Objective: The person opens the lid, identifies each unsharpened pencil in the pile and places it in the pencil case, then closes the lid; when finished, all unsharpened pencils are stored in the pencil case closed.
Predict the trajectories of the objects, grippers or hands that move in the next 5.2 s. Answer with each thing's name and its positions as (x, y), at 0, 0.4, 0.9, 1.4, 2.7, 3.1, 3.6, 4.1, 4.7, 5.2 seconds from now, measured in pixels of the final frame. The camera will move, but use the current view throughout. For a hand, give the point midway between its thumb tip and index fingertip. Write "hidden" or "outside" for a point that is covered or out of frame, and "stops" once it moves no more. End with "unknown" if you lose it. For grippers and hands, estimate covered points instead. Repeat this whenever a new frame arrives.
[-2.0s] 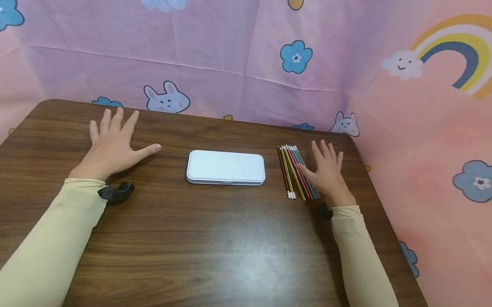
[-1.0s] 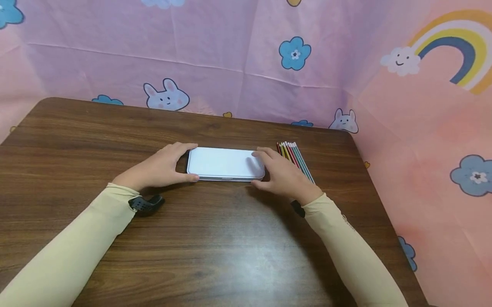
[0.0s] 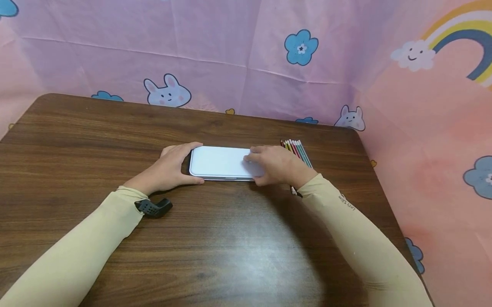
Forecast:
white hinged pencil case: (228, 162) (227, 162) (227, 161) (227, 160) (227, 143) stops
teal unsharpened pencil: (307, 156) (307, 156) (307, 156) (307, 156) (307, 156) (307, 156) (307, 156) (307, 156) (310, 167) (313, 167)
right hand: (242, 170) (243, 169) (243, 163) (245, 160) (253, 122) (264, 130) (303, 156) (308, 170) (309, 174) (314, 174)

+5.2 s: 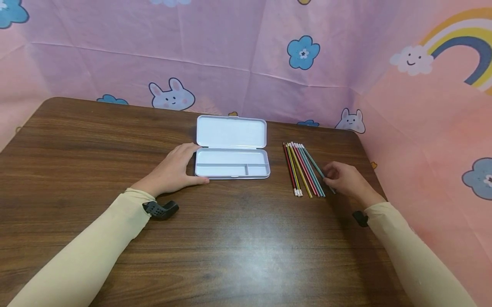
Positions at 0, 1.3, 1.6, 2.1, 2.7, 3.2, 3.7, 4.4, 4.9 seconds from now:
teal unsharpened pencil: (318, 169) (320, 160) (313, 155) (290, 155) (256, 152) (236, 156) (229, 158) stops
right hand: (316, 176) (326, 172) (321, 167) (300, 164) (269, 157) (248, 158) (238, 158) stops

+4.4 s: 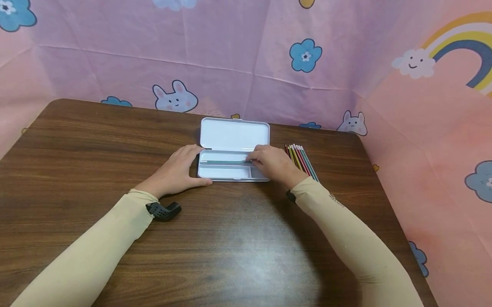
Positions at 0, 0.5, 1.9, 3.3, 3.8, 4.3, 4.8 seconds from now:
teal unsharpened pencil: (310, 165) (310, 165) (310, 165) (319, 170) stops
right hand: (241, 161) (241, 162) (308, 158) (312, 174) (314, 179) (318, 181) (322, 181)

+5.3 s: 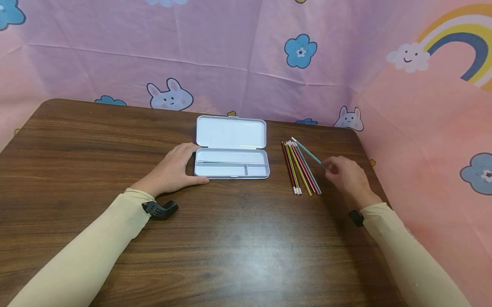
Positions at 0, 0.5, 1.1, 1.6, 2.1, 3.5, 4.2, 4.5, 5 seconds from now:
teal unsharpened pencil: (312, 156) (293, 145) (261, 146) (240, 150) (229, 156) (229, 160) stops
right hand: (318, 168) (300, 158) (271, 154) (253, 155) (238, 156) (236, 159) (270, 154) (292, 154) (307, 162)

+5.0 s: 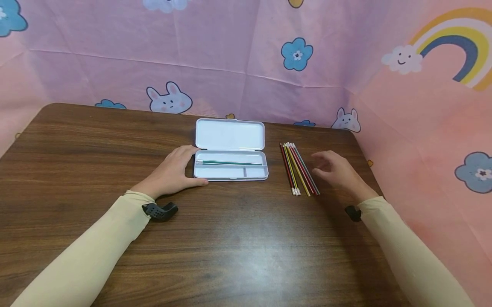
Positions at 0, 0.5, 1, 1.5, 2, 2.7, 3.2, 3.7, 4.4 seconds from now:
teal unsharpened pencil: (307, 169) (307, 169) (307, 169) (307, 168) (309, 169) (310, 168) (307, 155) (290, 147) (243, 148)
right hand: (305, 163) (305, 173) (302, 174) (303, 176) (304, 178) (310, 179) (309, 171) (294, 161) (254, 154)

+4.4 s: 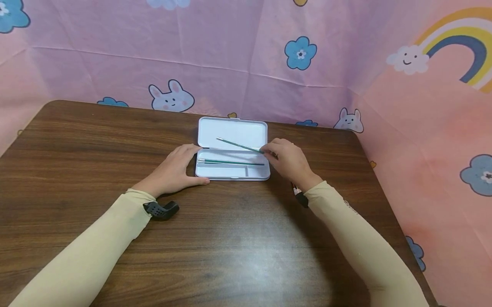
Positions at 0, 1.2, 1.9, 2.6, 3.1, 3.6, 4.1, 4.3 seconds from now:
teal unsharpened pencil: (244, 148) (229, 158) stops
right hand: (255, 154) (236, 159) (259, 154) (304, 167) (302, 172) (303, 170) (309, 175) (310, 175)

